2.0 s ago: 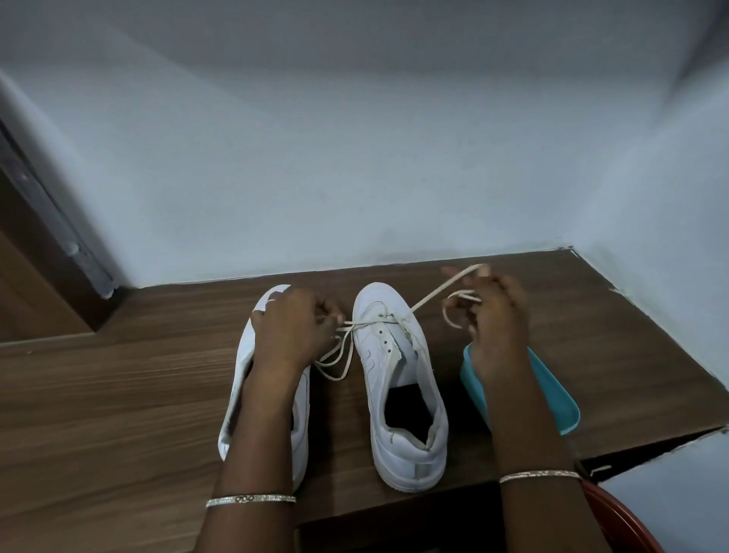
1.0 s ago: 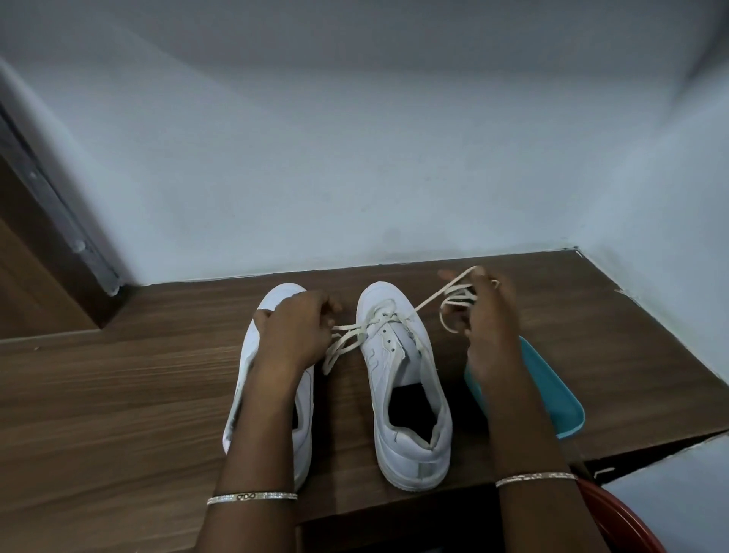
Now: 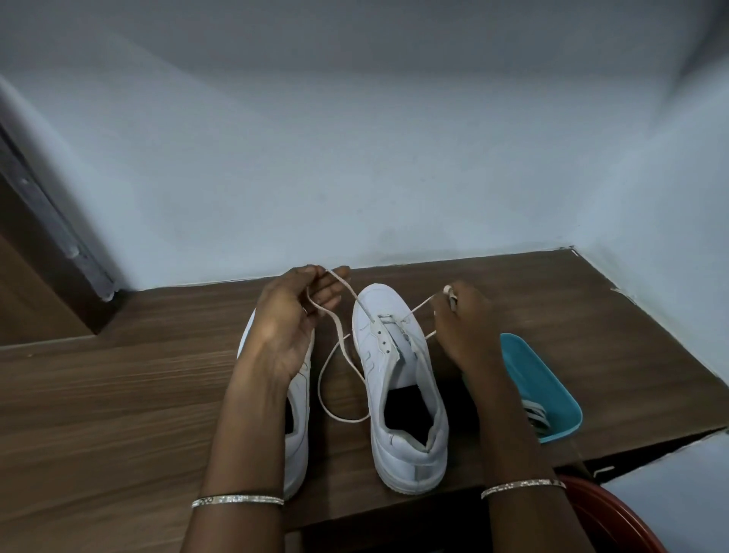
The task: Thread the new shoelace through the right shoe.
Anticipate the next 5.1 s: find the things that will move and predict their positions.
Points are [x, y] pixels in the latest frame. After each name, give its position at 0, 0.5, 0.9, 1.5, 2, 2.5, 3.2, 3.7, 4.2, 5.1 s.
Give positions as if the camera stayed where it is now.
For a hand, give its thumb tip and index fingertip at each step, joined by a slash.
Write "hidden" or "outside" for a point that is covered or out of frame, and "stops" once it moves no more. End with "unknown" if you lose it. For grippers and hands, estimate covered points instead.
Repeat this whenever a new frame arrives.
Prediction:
white shoelace: [367, 314] [370, 302] [352, 297] [350, 326] [390, 324] [379, 323] [381, 323] [371, 330] stops
left hand: [316, 272]/[328, 273] [322, 259]/[331, 264] [280, 247]/[289, 247] [274, 269]/[258, 281] [346, 321]/[342, 317] [344, 309]/[345, 301] [381, 336]/[370, 344] [357, 348]/[364, 339] [358, 346]/[364, 341] [356, 334]/[361, 338]
right hand: [437, 294]/[441, 312] [429, 296]/[437, 314] [437, 308]/[434, 278] [469, 300]/[476, 244] [479, 289]/[468, 231] [418, 298]/[420, 282] [387, 315]/[386, 308] [379, 327]/[379, 327] [380, 331]/[376, 336] [375, 332]/[374, 333]

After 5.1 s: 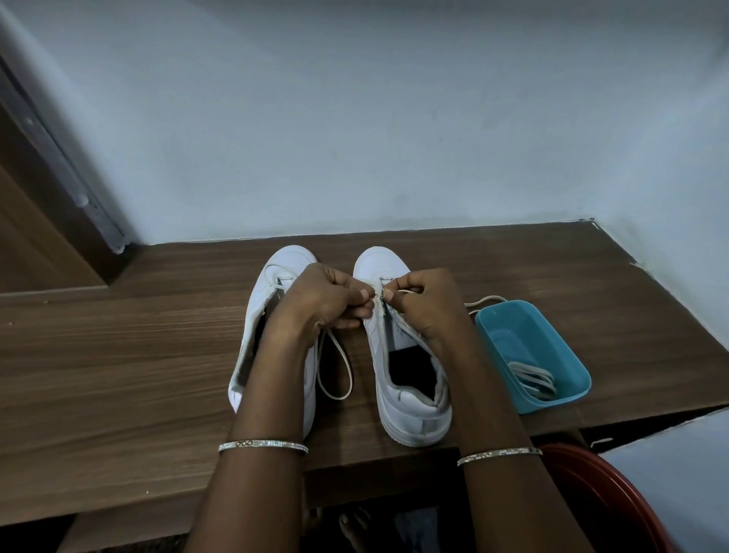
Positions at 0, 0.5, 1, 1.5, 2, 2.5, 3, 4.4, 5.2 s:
white shoelace: [380, 292] [338, 308] [333, 297] [337, 294] [356, 294] [342, 282] [334, 294] [367, 306] [343, 318]
left hand: [366, 294]/[370, 298] [343, 265]/[347, 280] [328, 234]/[328, 247] [326, 222]/[340, 246] [365, 295]/[349, 296] [311, 209]/[315, 230] [323, 238]/[301, 252] [361, 288]/[352, 290] [354, 229]/[365, 233]
right hand: [385, 293]/[384, 294] [386, 299]/[387, 285] [384, 293]/[397, 274] [384, 293]/[401, 272] [386, 299]/[417, 263] [384, 300]/[419, 269] [384, 304]/[409, 273] [407, 276]/[404, 270] [351, 257]/[347, 271]

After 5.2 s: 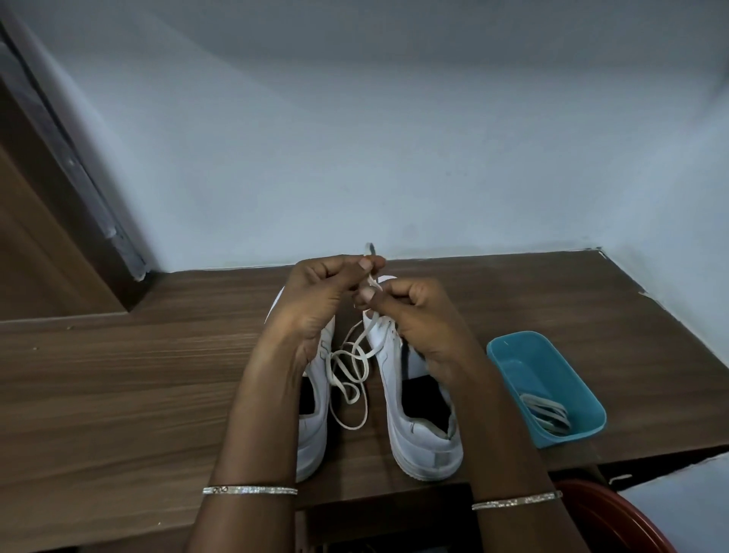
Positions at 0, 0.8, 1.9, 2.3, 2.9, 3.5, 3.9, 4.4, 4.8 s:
white shoelace: [355, 348] [368, 362] [368, 365] [368, 363] [409, 318] [415, 319] [430, 313] [402, 319] [415, 315]
left hand: [367, 263]/[377, 265] [403, 248]/[415, 244] [404, 293]/[410, 296] [383, 291]/[386, 294] [403, 316]/[402, 321] [415, 315]/[405, 316] [428, 328]/[399, 291] [430, 339]/[386, 289] [427, 348]/[382, 294]
right hand: [363, 289]/[359, 302] [410, 256]/[399, 284] [397, 296]/[403, 290] [404, 319]/[409, 304] [427, 325]/[419, 322] [417, 312]/[415, 316] [536, 276]/[533, 273] [427, 312]/[420, 297] [477, 284]/[470, 288]

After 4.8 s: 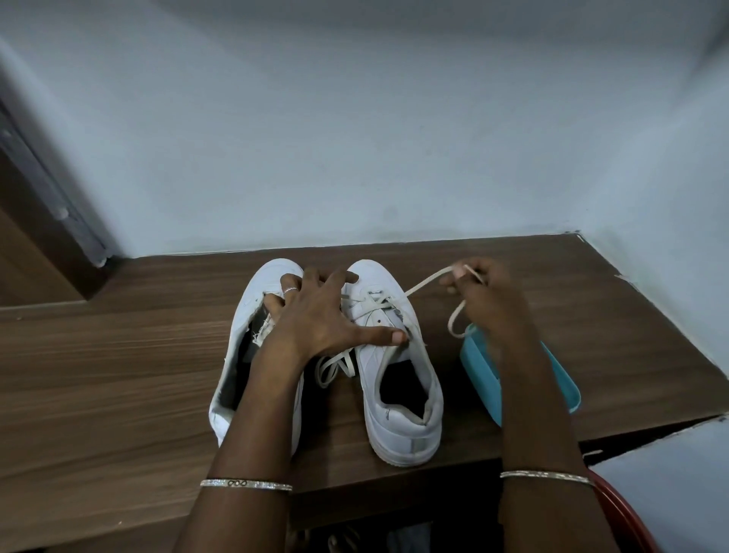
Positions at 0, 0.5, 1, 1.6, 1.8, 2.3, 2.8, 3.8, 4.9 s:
white shoelace: [393, 300] [397, 302] [391, 302] [392, 300] [392, 303] [389, 305] [387, 306] [387, 313] [372, 315]
left hand: [404, 333]/[360, 278] [407, 332]/[358, 281] [406, 333]/[360, 285] [374, 314]/[358, 320] [371, 312]/[359, 323] [365, 309]/[353, 322] [363, 311]/[351, 322] [357, 314]/[382, 309] [372, 323]/[372, 322]
right hand: [456, 267]/[449, 271] [451, 260]/[453, 266] [434, 282]/[428, 288] [445, 281]/[439, 277] [398, 295]/[396, 280] [404, 304]/[398, 306] [410, 302]/[421, 320] [391, 305]/[393, 301] [387, 325]/[385, 310]

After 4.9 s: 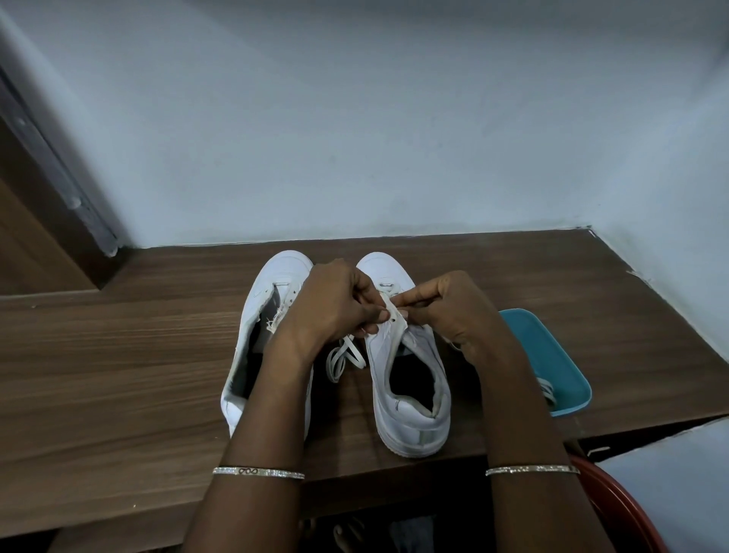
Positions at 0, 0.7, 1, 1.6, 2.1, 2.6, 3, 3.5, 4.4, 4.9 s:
white shoelace: [382, 308] [368, 297] [362, 307] [366, 305] [370, 299] [363, 308] [368, 298] [354, 324] [349, 342] [348, 348]
left hand: [382, 315]/[382, 315] [320, 239]/[324, 249] [324, 243]/[327, 252] [379, 317]/[376, 305] [319, 242]/[327, 253] [381, 314]/[375, 313] [322, 245]/[332, 264] [350, 265]/[349, 289] [378, 321]/[366, 324] [377, 332]/[370, 331]
right hand: [397, 318]/[394, 303] [395, 320]/[398, 292] [399, 316]/[407, 275] [403, 314]/[406, 282] [408, 300]/[408, 282] [414, 287]/[406, 284] [417, 288]/[406, 283] [406, 308]/[405, 292] [408, 306]/[397, 283] [395, 308]/[394, 302]

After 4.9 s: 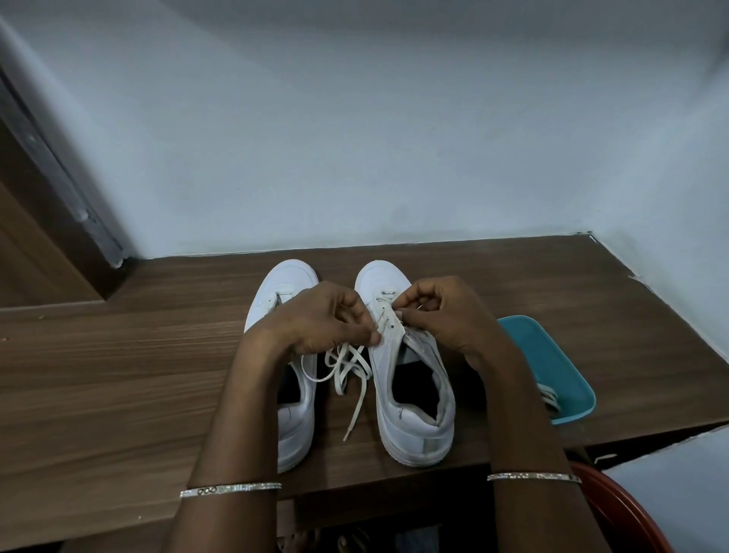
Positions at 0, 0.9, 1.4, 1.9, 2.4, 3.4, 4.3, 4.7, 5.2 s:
white shoelace: [351, 356] [352, 357] [355, 361] [351, 331] [381, 342] [377, 338] [369, 354] [362, 360] [375, 346]
left hand: [380, 340]/[372, 339] [371, 299]/[364, 322] [379, 312]/[356, 335] [360, 265]/[379, 260] [360, 273]/[355, 272] [362, 259]/[373, 272] [389, 276]/[404, 265] [380, 285]/[384, 289] [395, 301]/[394, 303]
right hand: [397, 316]/[396, 310] [408, 310]/[401, 301] [411, 305]/[401, 300] [361, 292]/[367, 299] [406, 246]/[405, 275] [404, 250]/[400, 285] [392, 274]/[400, 279] [413, 316]/[412, 297] [403, 328]/[410, 316]

